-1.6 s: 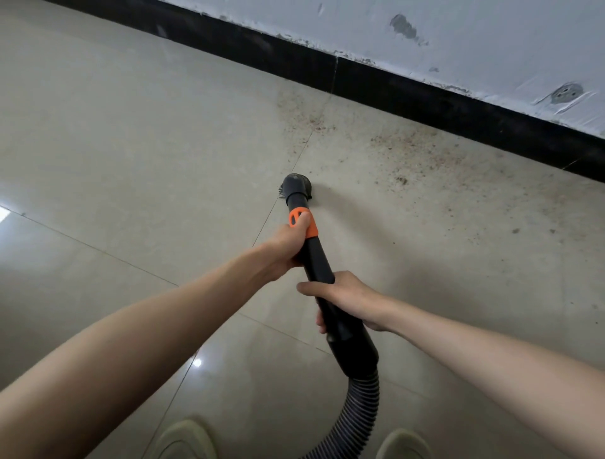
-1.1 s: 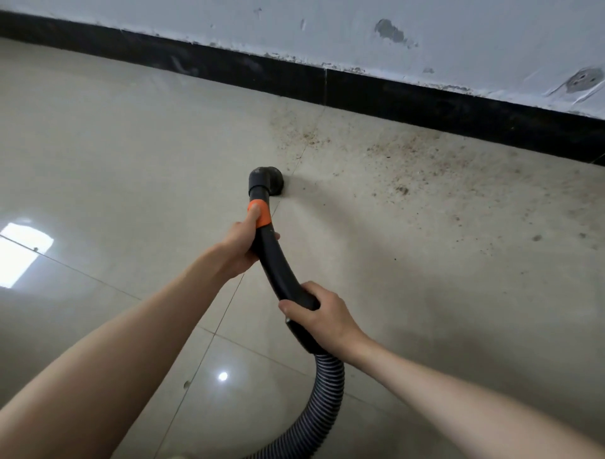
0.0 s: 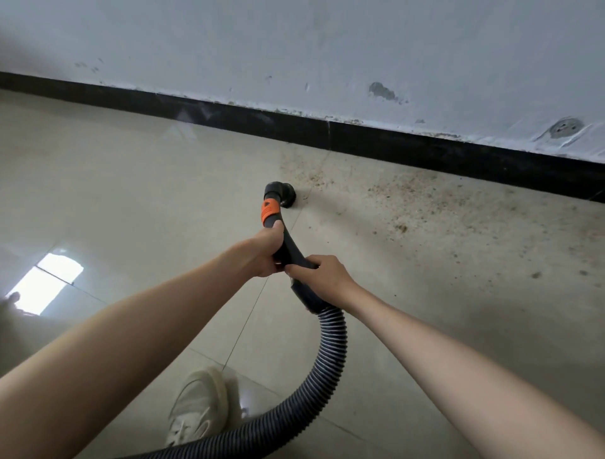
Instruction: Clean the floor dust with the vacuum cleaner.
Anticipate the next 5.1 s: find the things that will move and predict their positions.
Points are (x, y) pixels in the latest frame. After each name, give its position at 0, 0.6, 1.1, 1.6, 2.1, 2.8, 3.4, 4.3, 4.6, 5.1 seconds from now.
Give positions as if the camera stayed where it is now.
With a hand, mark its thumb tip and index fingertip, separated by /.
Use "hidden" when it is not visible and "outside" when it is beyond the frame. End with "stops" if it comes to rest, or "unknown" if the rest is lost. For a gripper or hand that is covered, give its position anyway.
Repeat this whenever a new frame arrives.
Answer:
black vacuum wand with orange collar, brush nozzle and hose: (286, 248) (266, 212) (262, 188) (293, 186) (338, 198) (315, 187) (257, 186) (312, 198) (335, 204) (282, 189)
left hand: (283, 224)/(287, 239) (260, 188)/(265, 206) (259, 164)/(262, 183) (288, 160)/(293, 183) (333, 173)/(331, 194) (322, 161)/(320, 180) (256, 165)/(261, 181) (315, 173)/(315, 189) (338, 176)/(335, 194) (283, 163)/(285, 179)
right hand: (285, 268)/(293, 278) (255, 244)/(273, 241) (253, 202)/(270, 210) (288, 201)/(305, 217) (337, 219)/(353, 236) (299, 202)/(311, 219) (246, 199)/(261, 216) (299, 213)/(312, 235) (322, 218)/(335, 240) (274, 201)/(289, 222)

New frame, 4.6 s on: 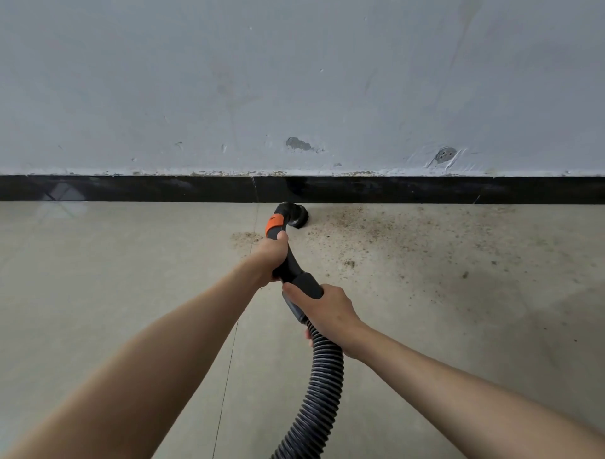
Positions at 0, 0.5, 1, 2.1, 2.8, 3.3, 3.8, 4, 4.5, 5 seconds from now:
black vacuum wand with orange collar, brush nozzle and hose: (289, 263) (227, 261) (226, 286) (258, 277) (241, 312) (277, 320) (251, 311) (226, 318) (251, 349) (275, 329)
left hand: (283, 233)/(283, 250) (220, 231)/(224, 246) (216, 243)/(224, 268) (248, 230)/(252, 256) (237, 273)/(238, 289) (277, 276)/(278, 296) (257, 270)/(254, 287) (224, 271)/(225, 288) (243, 295)/(245, 316) (275, 279)/(274, 296)
right hand: (284, 285)/(303, 303) (224, 279)/(246, 297) (227, 317)/(250, 335) (255, 302)/(275, 320) (244, 342)/(265, 364) (264, 347)/(274, 372) (245, 333)/(260, 354) (227, 347)/(242, 366) (243, 364)/(259, 393) (270, 336)/(278, 364)

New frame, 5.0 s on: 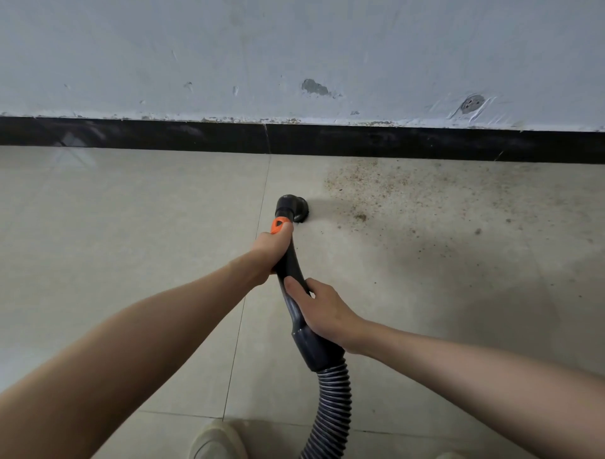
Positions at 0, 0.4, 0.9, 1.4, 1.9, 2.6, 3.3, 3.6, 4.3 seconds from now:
black vacuum wand with orange collar, brush nozzle and hose: (288, 270) (274, 295) (301, 327) (305, 297) (281, 306) (321, 259) (320, 222) (328, 220) (377, 214)
left hand: (289, 224)/(287, 242) (269, 247)/(270, 265) (298, 275)/(296, 291) (297, 245)/(296, 264) (272, 256)/(272, 273) (318, 212)/(316, 238) (315, 176)/(321, 202) (319, 180)/(323, 202) (369, 184)/(369, 202)
right hand: (284, 274)/(291, 300) (268, 302)/(280, 331) (295, 341)/(307, 371) (297, 303)/(313, 334) (276, 315)/(292, 344) (315, 265)/(328, 292) (316, 246)/(324, 257) (331, 247)/(336, 254) (382, 235)/(402, 254)

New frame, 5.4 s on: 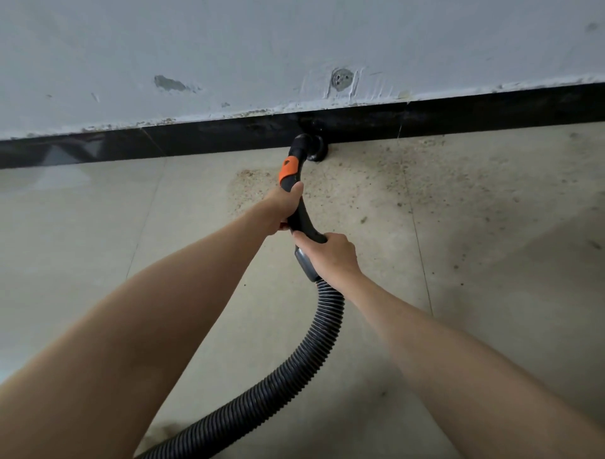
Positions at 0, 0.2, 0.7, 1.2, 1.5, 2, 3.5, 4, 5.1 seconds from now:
black vacuum wand with orange collar, brush nozzle and hose: (298, 210) (306, 208) (272, 206) (175, 216) (174, 230) (221, 223) (258, 211) (186, 235) (327, 247)
left hand: (299, 181)/(294, 199) (309, 179)/(305, 198) (276, 178)/(275, 195) (176, 192)/(181, 210) (178, 201)/(186, 220) (225, 190)/(228, 211) (261, 181)/(258, 198) (191, 201)/(190, 219) (332, 210)/(323, 227)
right hand: (295, 231)/(312, 254) (302, 227)/(320, 251) (266, 225)/(281, 248) (164, 239)/(187, 253) (159, 249)/(181, 267) (207, 239)/(228, 258) (248, 228)/(265, 249) (174, 254)/(193, 274) (323, 272)/(333, 295)

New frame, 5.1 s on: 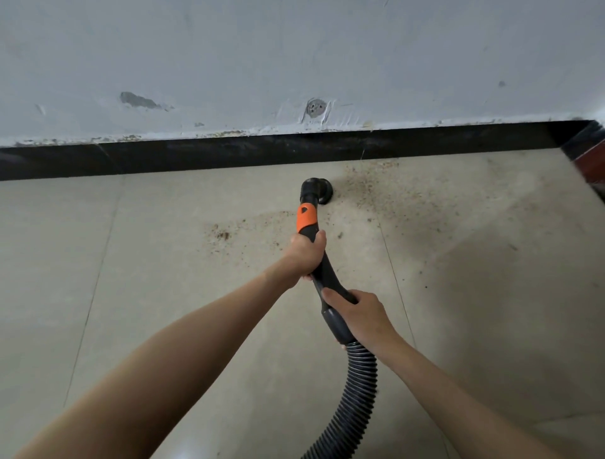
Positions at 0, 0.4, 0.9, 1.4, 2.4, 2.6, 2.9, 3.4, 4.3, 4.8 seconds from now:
black vacuum wand with orange collar, brush nozzle and hose: (320, 265) (297, 258) (196, 287) (218, 319) (320, 285) (316, 275) (285, 268) (208, 313) (264, 342) (310, 320)
left hand: (321, 231)/(311, 245) (299, 226)/(290, 239) (191, 253)/(189, 264) (213, 279)/(214, 296) (324, 243)/(317, 255) (318, 234)/(308, 245) (282, 230)/(277, 243) (199, 279)/(198, 289) (262, 302)/(260, 312) (317, 282)/(308, 289)
right hand: (321, 289)/(331, 310) (296, 286)/(312, 305) (206, 323)/(222, 335) (227, 353)/(250, 370) (321, 308)/(335, 340) (317, 298)/(332, 327) (286, 292)/(303, 317) (217, 339)/(245, 361) (272, 374)/(293, 398) (304, 341)/(310, 370)

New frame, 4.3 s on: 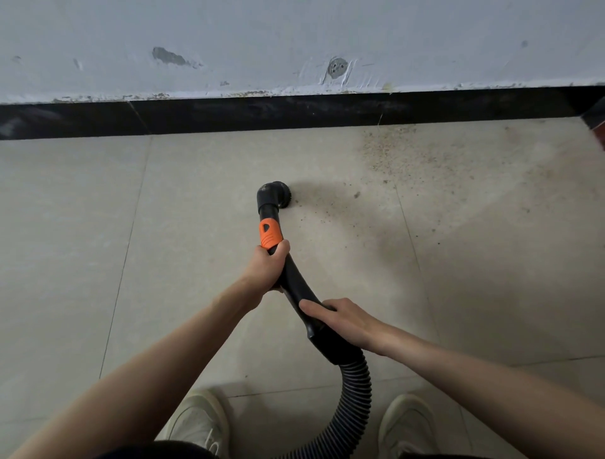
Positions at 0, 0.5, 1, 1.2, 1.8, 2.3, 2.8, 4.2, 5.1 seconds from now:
black vacuum wand with orange collar, brush nozzle and hose: (289, 276) (331, 262) (330, 239) (312, 237) (251, 282) (288, 289) (337, 276) (334, 287) (362, 327)
left hand: (287, 242)/(285, 253) (337, 228)/(328, 237) (336, 204)/(325, 218) (314, 195)/(309, 214) (235, 241)/(245, 259) (279, 250)/(283, 269) (339, 234)/(341, 257) (331, 242)/(333, 262) (359, 277)/(356, 293)
right hand: (298, 300)/(316, 325) (326, 276)/(331, 304) (324, 250)/(334, 276) (308, 249)/(323, 274) (256, 304)/(276, 322) (279, 294)/(294, 317) (326, 277)/(331, 302) (323, 286)/(336, 317) (356, 331)/(366, 364)

